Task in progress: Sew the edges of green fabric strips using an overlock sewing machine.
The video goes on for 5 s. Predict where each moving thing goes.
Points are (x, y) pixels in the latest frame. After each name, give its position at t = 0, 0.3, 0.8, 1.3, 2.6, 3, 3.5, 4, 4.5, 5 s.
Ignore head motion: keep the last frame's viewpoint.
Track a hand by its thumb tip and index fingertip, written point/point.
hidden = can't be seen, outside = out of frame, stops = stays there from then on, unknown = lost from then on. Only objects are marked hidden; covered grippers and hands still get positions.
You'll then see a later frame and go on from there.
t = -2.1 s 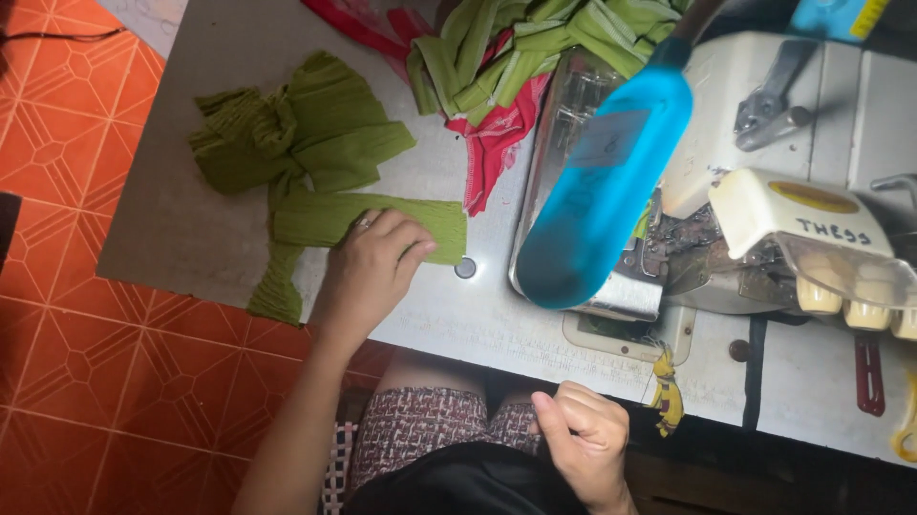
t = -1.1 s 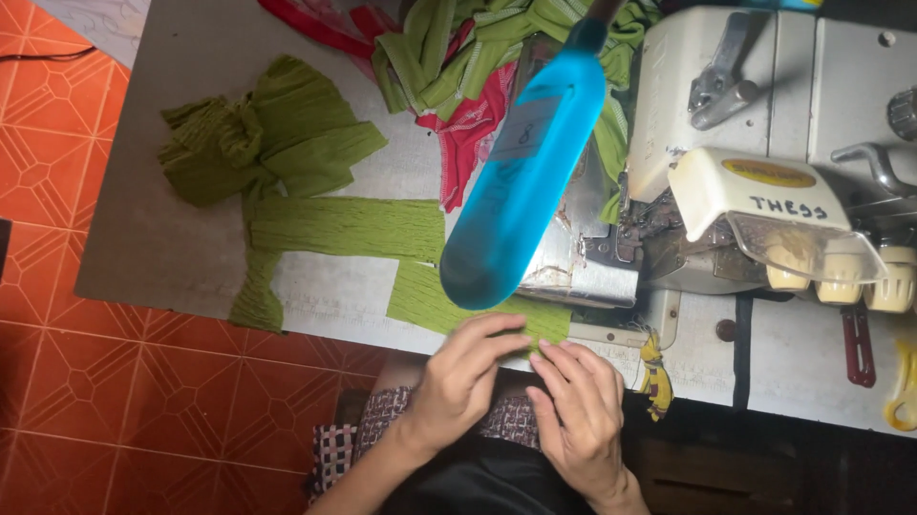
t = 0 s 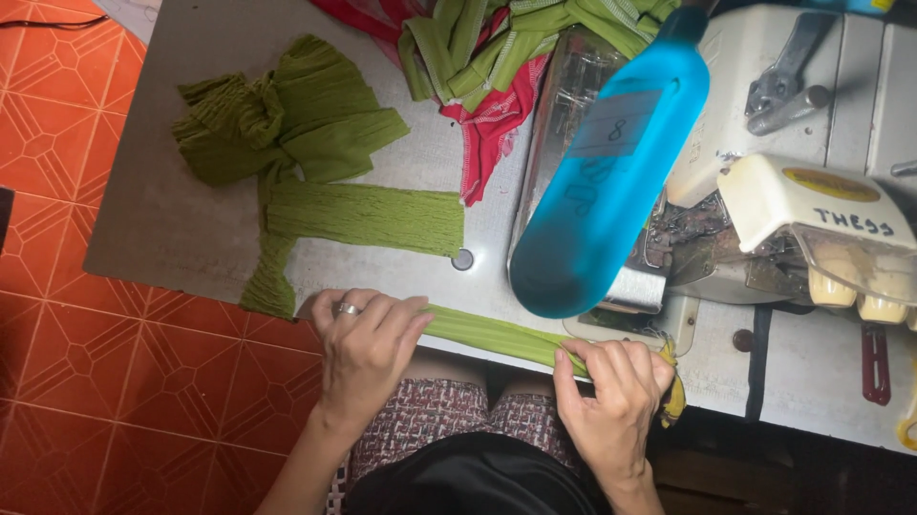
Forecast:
green fabric strip: (494, 336) (485, 332) (618, 338) (634, 256) (642, 266) (638, 252) (631, 203) (552, 108) (641, 158) (641, 158)
chain of sewn green strips: (516, 31) (516, 31) (516, 31) (516, 31) (516, 31) (516, 31) (514, 23) (502, 10) (499, 29) (499, 29)
left hand: (432, 317)/(424, 303) (422, 323)/(414, 310) (646, 273)/(675, 249) (628, 306)/(654, 261) (590, 320)/(637, 288) (589, 308)/(612, 285) (524, 121)/(524, 66) (467, 7)/outside (456, 269)/(444, 231) (444, 242)/(434, 232)
right hand: (563, 346)/(565, 351) (556, 352)/(561, 345) (585, 403)/(613, 365) (558, 419)/(550, 397) (633, 314)/(591, 328) (615, 328)/(581, 348) (565, 402)/(541, 426) (563, 400)/(539, 417) (534, 407)/(516, 426) (536, 402)/(517, 420)

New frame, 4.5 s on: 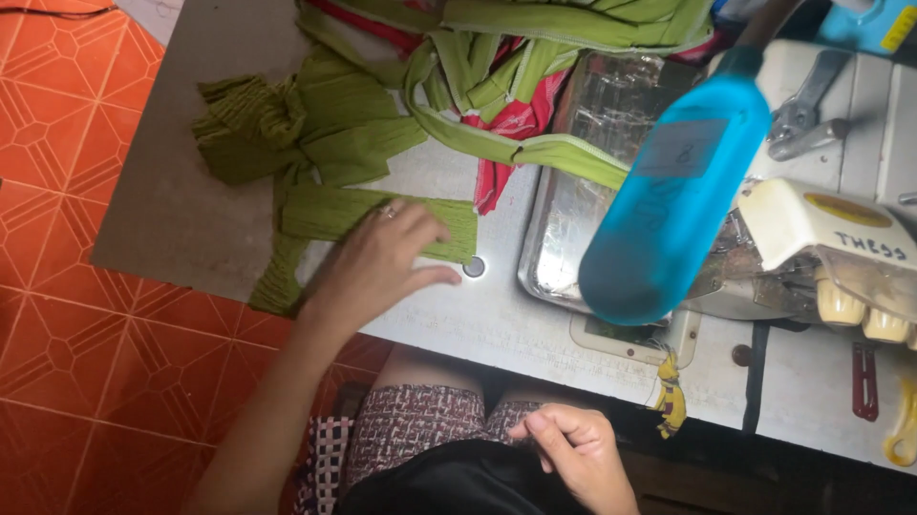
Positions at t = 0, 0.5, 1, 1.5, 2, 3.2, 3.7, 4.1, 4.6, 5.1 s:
green fabric strip: (365, 217) (365, 217) (365, 217) (384, 208) (388, 204) (498, 350) (498, 352) (495, 347) (536, 358) (640, 370)
left hand: (458, 279)/(447, 241) (446, 252)/(437, 242) (450, 240)/(439, 231) (447, 237)/(439, 231) (427, 203)/(425, 205) (414, 346)/(412, 349) (426, 327)/(426, 314) (423, 324)/(416, 304) (443, 304)/(439, 301) (634, 288)/(679, 278)
right hand: (529, 417)/(510, 436) (531, 413)/(512, 430) (532, 411)/(511, 428) (528, 415)/(510, 433) (531, 414)/(512, 431) (543, 385)/(543, 380) (553, 364)/(561, 375) (548, 356)/(564, 365) (576, 387)/(573, 392) (538, 439)/(553, 451)

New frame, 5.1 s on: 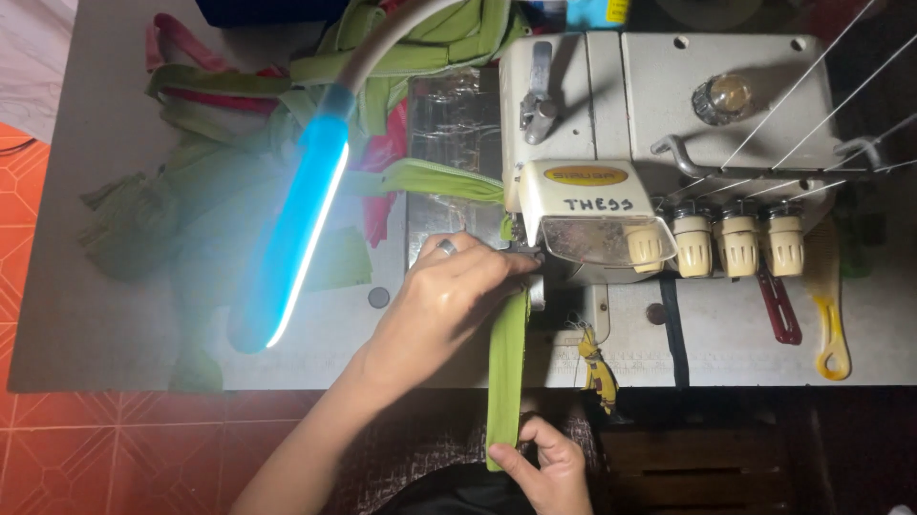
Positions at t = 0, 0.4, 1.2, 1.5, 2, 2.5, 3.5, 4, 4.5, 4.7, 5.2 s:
green fabric strip: (507, 365) (522, 292) (513, 330) (513, 332) (512, 321) (509, 306) (480, 217) (436, 122) (452, 122) stops
green fabric strip: (332, 259) (332, 259) (332, 259) (332, 259) (332, 259) (332, 259) (332, 259) (332, 259) (271, 277) (294, 273) (273, 272)
chain of sewn green strips: (401, 50) (401, 50) (401, 50) (401, 50) (401, 50) (401, 50) (401, 50) (364, 84) (372, 82) stops
left hand: (501, 288)/(528, 270) (492, 345)/(526, 292) (496, 445)/(492, 429) (482, 432)/(483, 433) (493, 444)/(492, 441) (491, 382)/(482, 344) (361, 136)/(372, 173) (305, 137)/(311, 94) (331, 277)/(327, 280) (268, 243)/(274, 250) (325, 277)/(320, 281)
right hand: (491, 448)/(507, 457) (486, 459)/(488, 465) (515, 427)/(494, 404) (513, 428)/(492, 406) (500, 444)/(498, 412) (492, 416)/(487, 426) (517, 381)/(505, 430) (492, 422)/(490, 464) (455, 435)/(464, 480) stops

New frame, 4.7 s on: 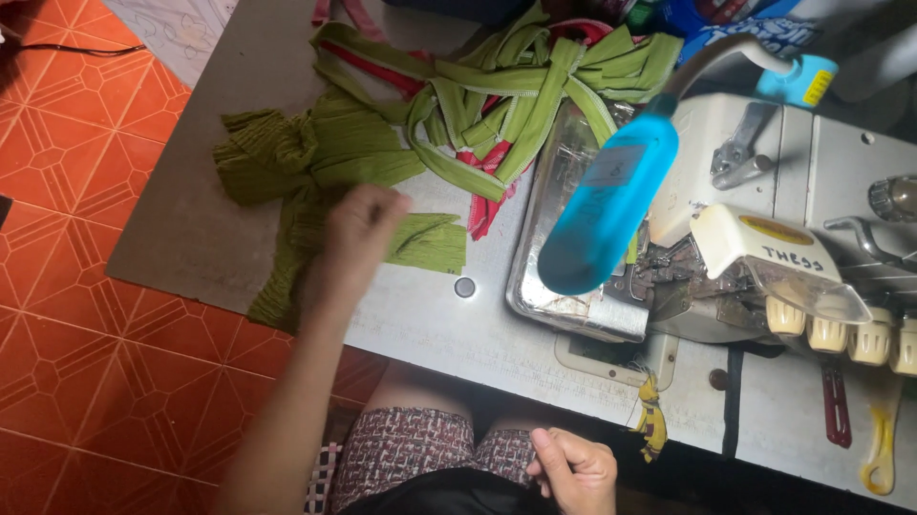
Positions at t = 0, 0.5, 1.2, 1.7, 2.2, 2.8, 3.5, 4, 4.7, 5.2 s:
green fabric strip: (390, 239) (377, 233) (474, 306) (474, 328) (466, 352) (461, 352) (604, 375) (611, 362) (623, 369) (628, 309)
left hand: (406, 204)/(402, 212) (441, 250)/(435, 253) (524, 360)/(521, 362) (417, 370)/(416, 322) (401, 339)/(406, 334) (402, 339)/(391, 328) (642, 295)/(650, 294) (624, 329)/(639, 319) (632, 375)/(640, 316) (617, 361)/(608, 333)
right hand: (536, 432)/(529, 474) (533, 432)/(527, 473) (565, 414)/(556, 427) (512, 388)/(525, 374) (528, 371)/(535, 380) (522, 368)/(538, 365) (554, 454)/(562, 462) (554, 455)/(566, 465) (584, 462)/(589, 450) (598, 386)/(610, 363)

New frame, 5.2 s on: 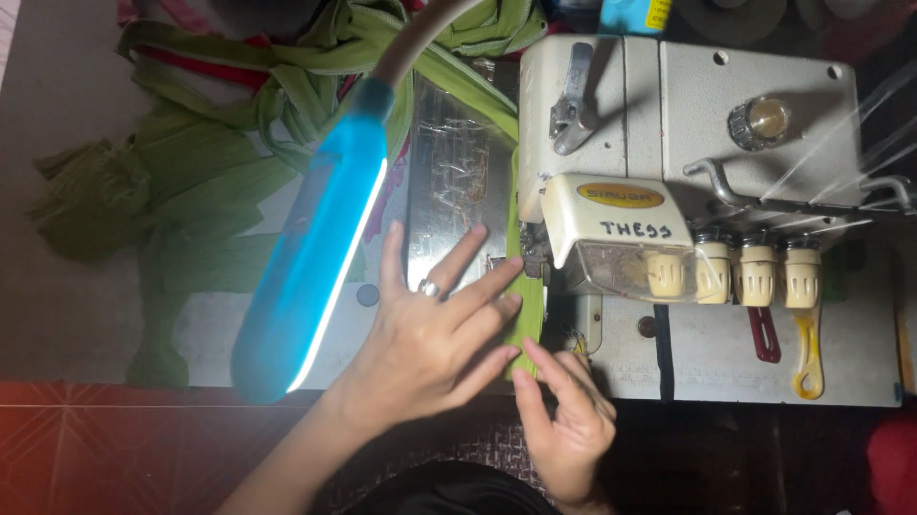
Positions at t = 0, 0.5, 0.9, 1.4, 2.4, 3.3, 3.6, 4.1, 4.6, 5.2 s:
green fabric strip: (527, 286) (513, 223) (521, 180) (472, 138) stops
green fabric strip: (236, 263) (236, 263) (236, 263) (273, 274) (306, 275) (410, 352) (408, 374) (391, 364) (388, 365) (531, 366)
chain of sewn green strips: (351, 57) (351, 57) (356, 70) (385, 63) stops
left hand: (522, 346)/(510, 317) (514, 287)/(495, 222) (440, 105)/(402, 82) (380, 301)/(365, 276) (283, 249)/(290, 257) (351, 392)/(345, 364) (329, 390)/(326, 390) (332, 363)/(315, 342) (332, 362)/(312, 345) (554, 311)/(555, 285)
right hand: (518, 369)/(525, 344) (545, 338)/(542, 316) (509, 409)/(504, 392) (464, 450)/(453, 434) (472, 440)/(463, 426) (451, 397)/(444, 382) (462, 395)/(458, 386) (461, 370)/(467, 375) (462, 374)/(468, 370) (506, 438)/(515, 440)

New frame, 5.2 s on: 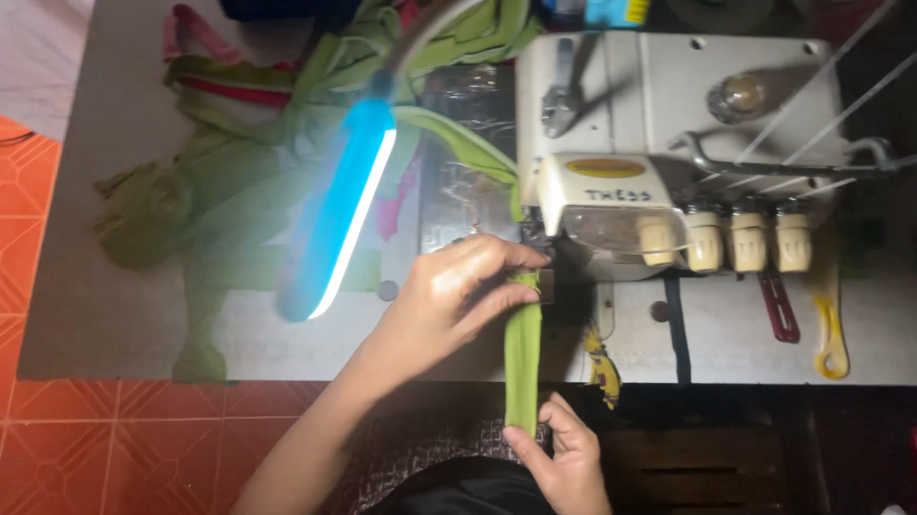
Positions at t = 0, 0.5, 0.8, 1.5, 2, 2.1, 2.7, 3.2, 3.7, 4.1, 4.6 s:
green fabric strip: (523, 355) (521, 355) (539, 294) (545, 284) (526, 311) (523, 321) (527, 326) (526, 318) (532, 339) (534, 296) (508, 244)
left hand: (531, 294)/(531, 270) (509, 252)/(510, 269) (524, 306)/(534, 278) (555, 334)/(541, 266) (530, 432)/(511, 407) (517, 427)/(510, 414) (505, 439)/(516, 424) (519, 427)/(526, 420) (515, 376)/(529, 330) (528, 370)/(522, 330) (504, 283)/(486, 248)
right hand: (507, 430)/(516, 432) (490, 435)/(513, 431) (491, 445)/(511, 453) (512, 436)/(534, 440) (525, 410)/(529, 414) (526, 411)/(524, 412) (521, 435)/(515, 416) (532, 427)/(522, 431) (519, 447)/(527, 463) (524, 382)/(526, 404) (531, 297)/(539, 354)

